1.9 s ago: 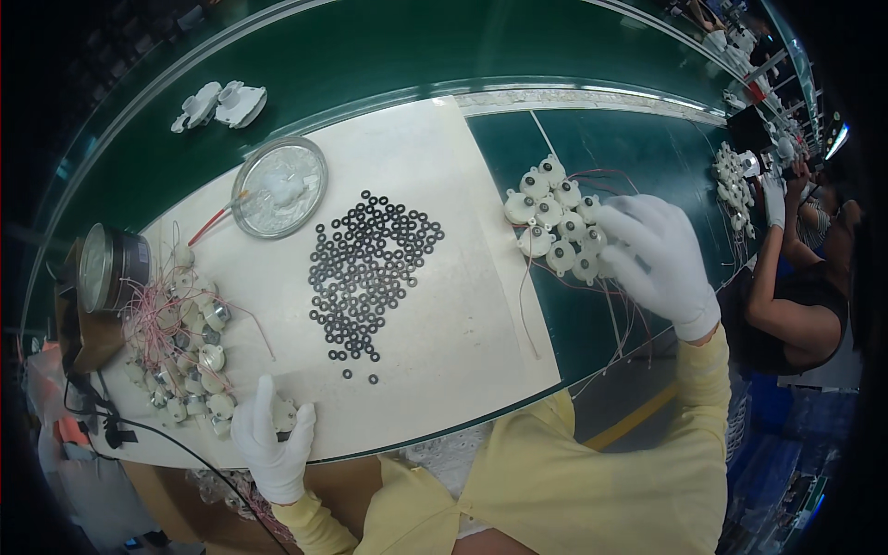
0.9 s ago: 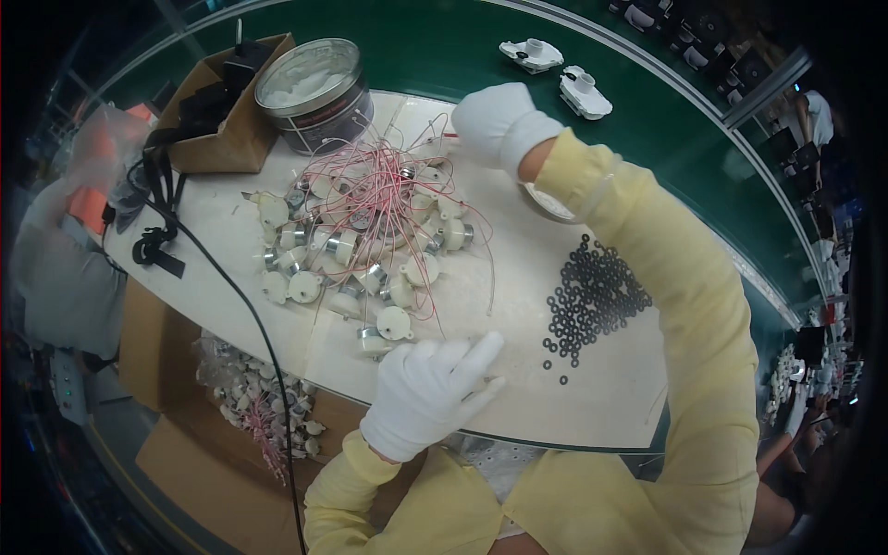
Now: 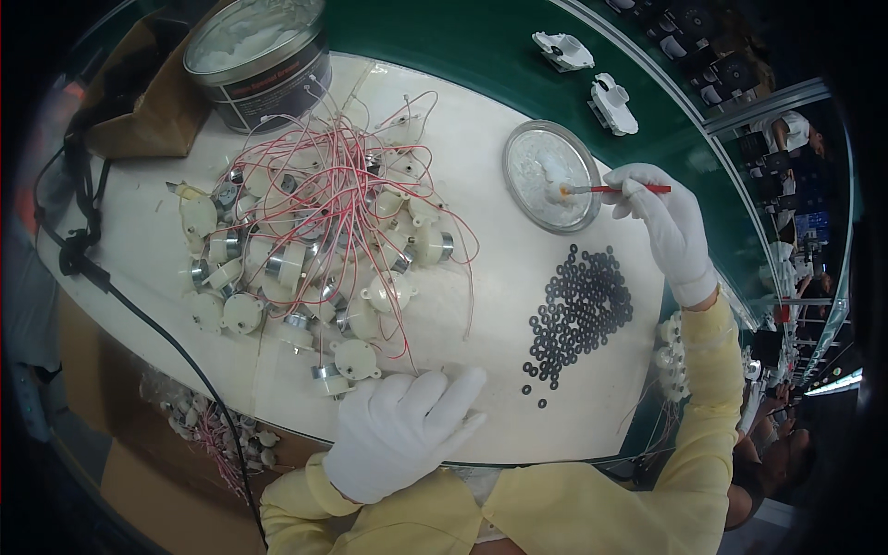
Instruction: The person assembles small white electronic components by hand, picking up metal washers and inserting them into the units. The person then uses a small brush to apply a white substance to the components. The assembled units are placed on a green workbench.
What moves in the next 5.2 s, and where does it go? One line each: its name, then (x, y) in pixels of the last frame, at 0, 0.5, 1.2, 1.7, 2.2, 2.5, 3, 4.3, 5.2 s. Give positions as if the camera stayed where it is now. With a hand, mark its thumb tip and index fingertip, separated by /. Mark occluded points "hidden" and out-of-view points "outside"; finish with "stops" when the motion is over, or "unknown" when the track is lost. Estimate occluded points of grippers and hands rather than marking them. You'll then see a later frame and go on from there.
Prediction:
small red-handled brush: (613, 189) (601, 192) (639, 220) (728, 343) (711, 324) (709, 322) (707, 323) (697, 325) (691, 339)
left hand: (465, 413)/(472, 372) (465, 415)/(470, 371) (457, 417)/(459, 370) (422, 410)/(434, 366) (396, 406)/(402, 362) (397, 408)/(402, 364) (393, 409)/(396, 364) (399, 406)/(401, 361) (399, 404)/(407, 359)
right hand: (627, 183)/(607, 179) (609, 195)/(590, 184) (663, 218)/(634, 213) (749, 360)/(736, 350) (726, 340)/(715, 331) (724, 337)/(713, 329) (721, 338)/(710, 330) (710, 340)/(701, 330) (706, 355)/(697, 345)

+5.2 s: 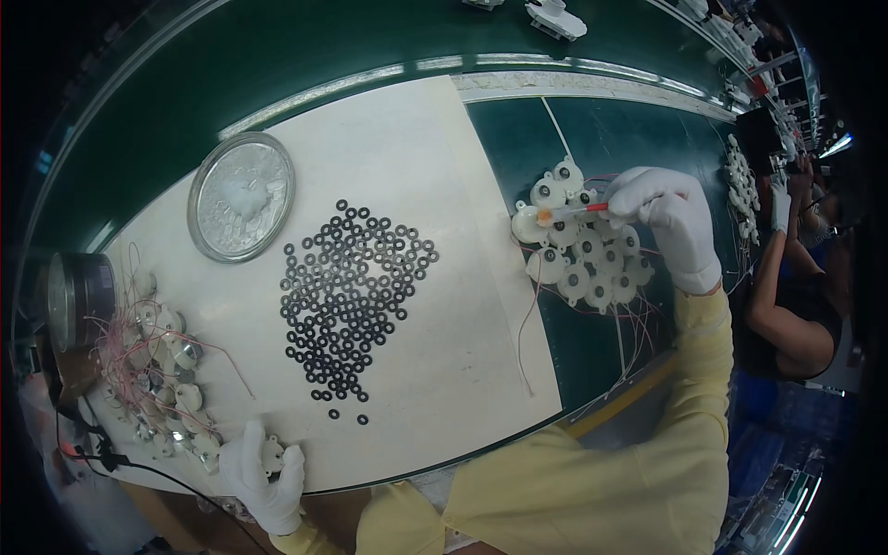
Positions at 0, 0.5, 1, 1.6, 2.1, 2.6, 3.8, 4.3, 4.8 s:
small red-handled brush: (598, 207) (598, 209) (617, 217) (613, 220) (610, 220) (612, 249) (619, 273) (641, 276) (618, 280)
right hand: (645, 212)/(618, 207) (642, 217)/(613, 211) (657, 228)/(631, 218) (652, 229)/(625, 222) (650, 232)/(623, 222) (650, 262)/(620, 250) (653, 291)/(629, 278) (667, 298)/(648, 284) (650, 303)/(626, 291)

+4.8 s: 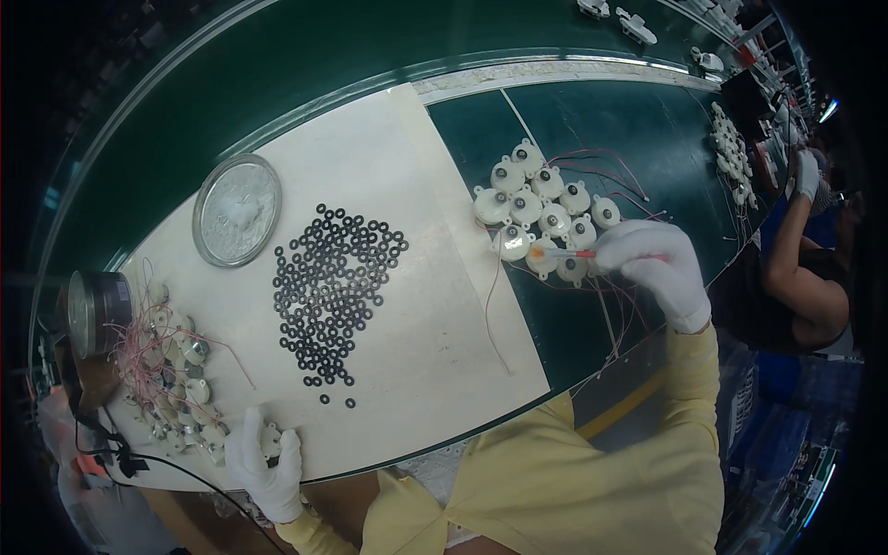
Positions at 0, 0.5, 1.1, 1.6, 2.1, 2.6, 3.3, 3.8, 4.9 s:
small red-handled brush: (594, 254) (610, 253) (607, 254) (595, 269) (594, 272) (601, 243) (604, 239) (613, 233) (592, 195)
right hand: (631, 274)/(602, 263) (642, 277)/(615, 264) (637, 280)/(609, 264) (631, 295)/(601, 282) (631, 299)/(601, 283) (630, 278)/(608, 253) (633, 274)/(610, 249) (638, 267)/(618, 241) (623, 227)/(596, 204)

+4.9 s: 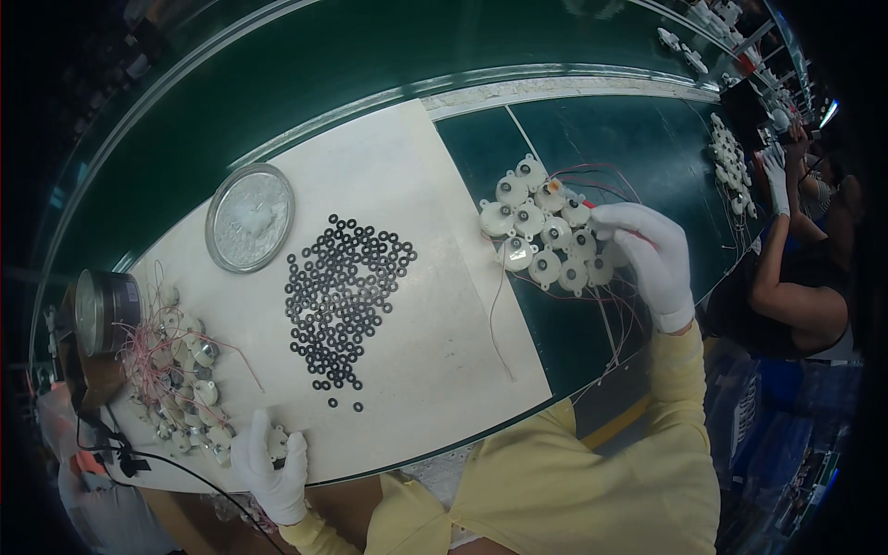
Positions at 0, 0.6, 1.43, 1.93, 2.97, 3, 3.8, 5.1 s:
small red-handled brush: (592, 207) (613, 223) (612, 222) (610, 221) (609, 222) (609, 221) (615, 232) (617, 256)
right hand: (622, 238)/(596, 216) (642, 255)/(616, 234) (635, 252)/(611, 228) (633, 247)/(610, 229) (633, 250)/(611, 230) (633, 250)/(612, 231) (638, 262)/(620, 238) (641, 286)/(623, 260)

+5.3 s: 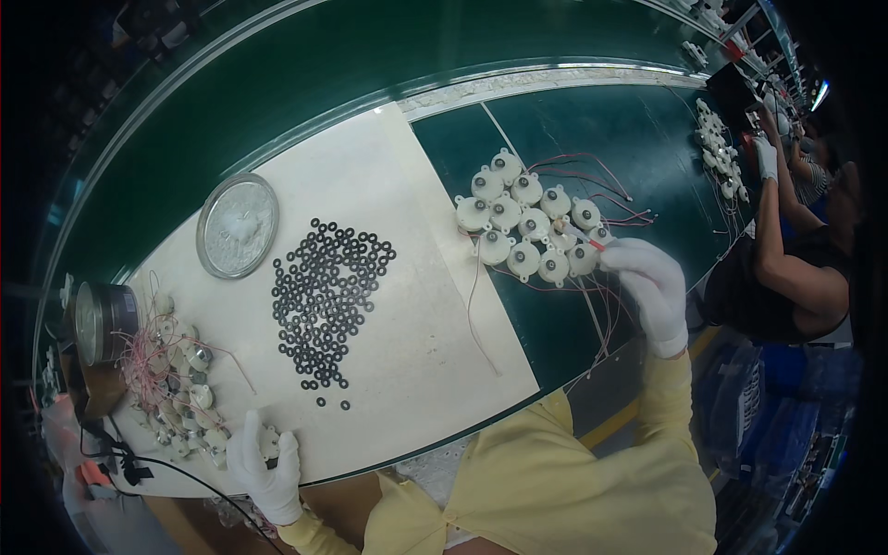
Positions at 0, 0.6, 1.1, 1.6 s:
small red-handled brush: (599, 247) (601, 254) (601, 250) (631, 240)
right hand: (624, 282)/(605, 259) (624, 288)/(607, 264) (628, 286)/(608, 261) (657, 280)/(637, 251)

